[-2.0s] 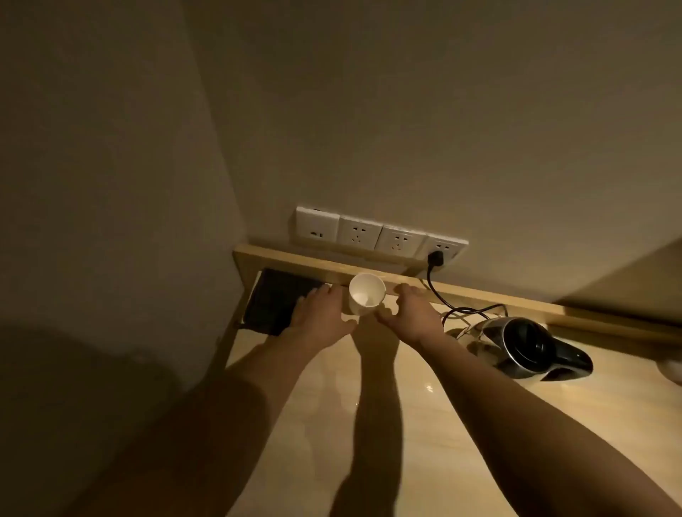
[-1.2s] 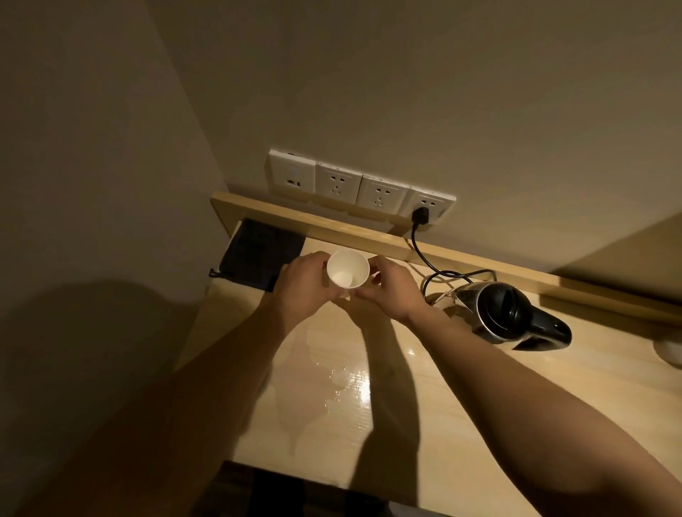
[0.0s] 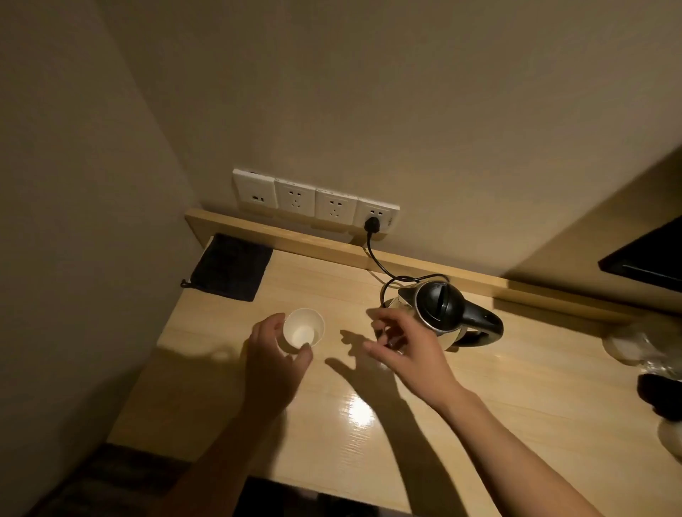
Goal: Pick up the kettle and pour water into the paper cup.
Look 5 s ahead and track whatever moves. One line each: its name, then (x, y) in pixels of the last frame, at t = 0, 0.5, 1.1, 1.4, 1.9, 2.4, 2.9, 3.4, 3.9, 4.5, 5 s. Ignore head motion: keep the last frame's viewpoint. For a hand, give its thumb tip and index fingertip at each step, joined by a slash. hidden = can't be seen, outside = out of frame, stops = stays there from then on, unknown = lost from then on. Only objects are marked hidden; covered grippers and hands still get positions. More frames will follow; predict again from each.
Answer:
steel electric kettle with black handle: (436, 314) (435, 314) (424, 314) (399, 322) (365, 351) (364, 358) (368, 359) (369, 358) (372, 356) stops
left hand: (310, 350)/(283, 321) (454, 344)/(409, 301) (444, 340)/(409, 305) (413, 348)/(371, 307) (367, 376)/(340, 334) (361, 373)/(344, 342) (359, 368)/(349, 345) (355, 363)/(348, 344) (352, 358)/(351, 341) stops
right hand: (363, 345)/(373, 312) (462, 322)/(463, 294) (451, 329)/(453, 293) (427, 336)/(428, 296) (378, 355)/(381, 316) (365, 349)/(371, 312) (359, 346)/(368, 312) (354, 343)/(364, 309) (348, 333)/(361, 303) (340, 330)/(355, 302) (339, 329)/(354, 303)

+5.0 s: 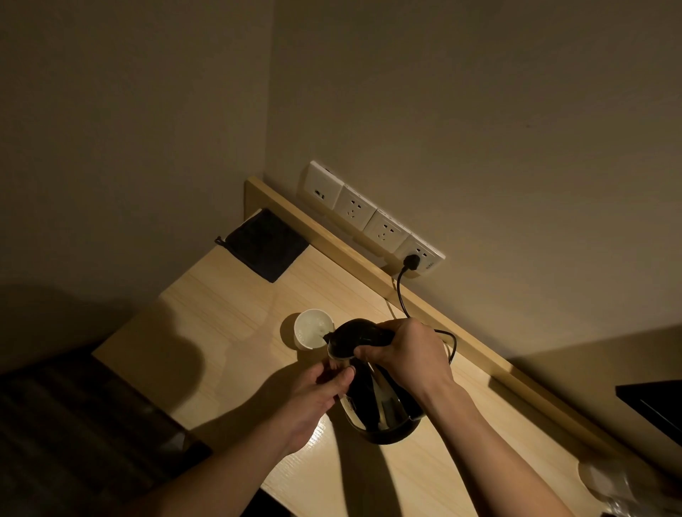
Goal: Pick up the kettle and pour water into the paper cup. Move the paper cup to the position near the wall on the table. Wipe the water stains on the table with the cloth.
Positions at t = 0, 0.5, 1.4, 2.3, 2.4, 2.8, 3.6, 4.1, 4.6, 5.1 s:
white paper cup: (313, 329) (313, 329) (313, 329) (313, 329) (313, 329) (313, 329) (313, 329) (330, 285) (338, 266) (337, 267)
steel electric kettle with black handle: (372, 378) (372, 379) (419, 367) (431, 369) (436, 372) stops
left hand: (352, 373)/(353, 360) (358, 374)/(353, 361) (432, 397)/(418, 353) (433, 398)/(417, 347) (413, 389)/(391, 338) (315, 350)/(301, 300) (299, 343)/(304, 309) (315, 297)/(324, 270) (323, 275)/(335, 251) (295, 258)/(296, 239)
right hand: (355, 344)/(374, 326) (356, 347)/(373, 327) (440, 391)/(459, 361) (462, 393)/(478, 367) (472, 385)/(493, 365) (333, 359)/(358, 320) (304, 346)/(327, 318) (325, 300)/(345, 278) (332, 280)/(352, 262) (297, 336)/(338, 315)

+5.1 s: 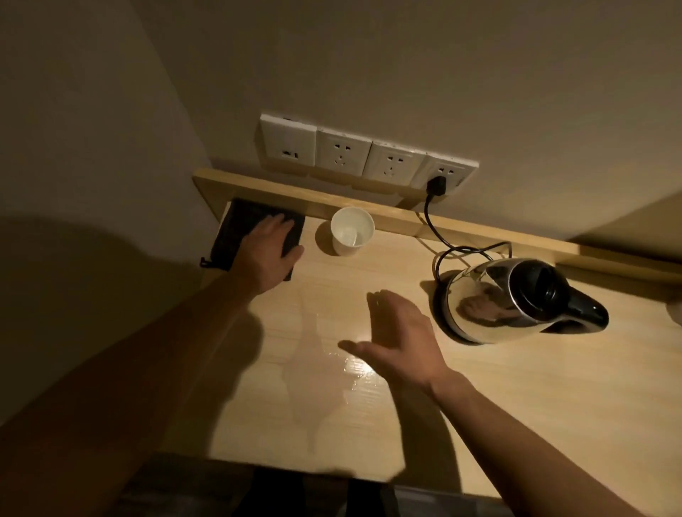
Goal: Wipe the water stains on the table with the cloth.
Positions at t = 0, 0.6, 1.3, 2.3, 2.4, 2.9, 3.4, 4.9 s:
dark gray cloth: (257, 239) (258, 240) (236, 313) (252, 343) (279, 303) (304, 282) (301, 282) (293, 433)
left hand: (300, 245)/(289, 220) (297, 249)/(286, 213) (276, 336)/(263, 288) (245, 337)/(258, 331) (275, 293)/(281, 278) (307, 297)/(297, 264) (253, 323)/(239, 286) (253, 324)/(239, 286)
right hand: (353, 340)/(381, 289) (341, 417)/(383, 351) (341, 419)/(383, 353) (343, 425)/(384, 357) (343, 425)/(384, 356) (347, 413)/(383, 352) (274, 280)/(286, 249) (264, 472)/(274, 419)

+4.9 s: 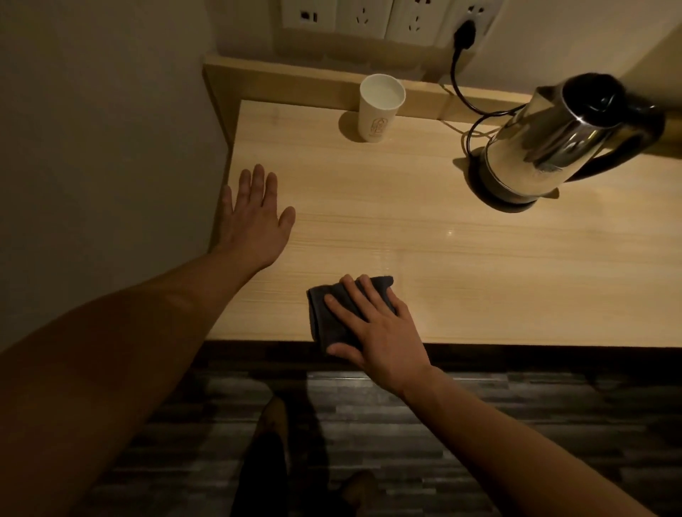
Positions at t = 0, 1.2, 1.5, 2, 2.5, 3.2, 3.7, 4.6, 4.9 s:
dark gray cloth: (350, 312) (395, 166) (397, 204) (402, 281) (419, 337) (421, 154) (443, 215) (496, 317) (503, 219)
left hand: (291, 207)/(269, 173) (339, 242)/(318, 208) (340, 241)/(320, 203) (339, 239)/(320, 201) (386, 233)/(370, 198) (394, 243)/(376, 210) (394, 239)/(375, 206) stops
right hand: (331, 341)/(330, 294) (367, 178)/(371, 149) (373, 220)/(373, 187) (382, 314)/(378, 268) (416, 368)/(399, 335) (410, 171)/(404, 146) (431, 233)/(420, 207) (509, 323)/(497, 302) (502, 234)/(494, 211)

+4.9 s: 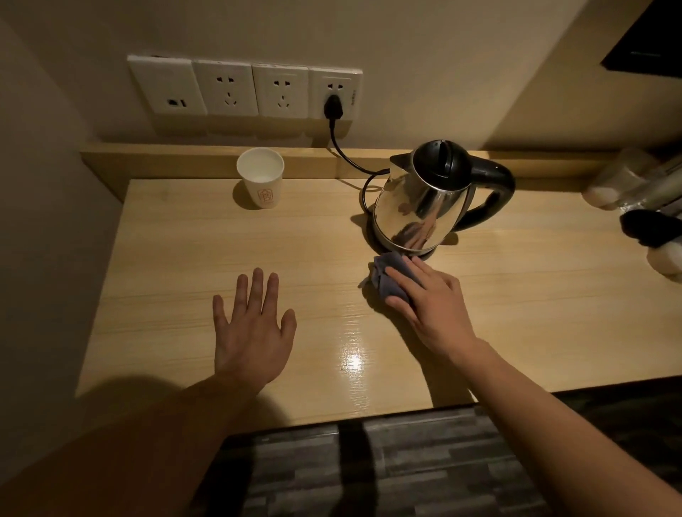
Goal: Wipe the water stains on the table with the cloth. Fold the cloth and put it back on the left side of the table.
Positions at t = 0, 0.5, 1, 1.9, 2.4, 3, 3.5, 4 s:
dark gray cloth: (393, 277) (402, 313) (427, 393) (455, 278) (443, 360) (320, 376) (174, 249) (177, 207)
left hand: (287, 308)/(268, 272) (285, 307)/(267, 272) (377, 333)/(353, 294) (377, 335)/(353, 297) (379, 333)/(356, 291) (288, 330)/(309, 344) (127, 224)/(137, 219) (142, 194)/(150, 197)
right hand: (391, 294)/(387, 269) (387, 333)/(378, 302) (421, 419)/(408, 388) (435, 293)/(431, 264) (428, 385)/(414, 351) (308, 359)/(296, 341) (210, 224)/(204, 240) (195, 202)/(205, 188)

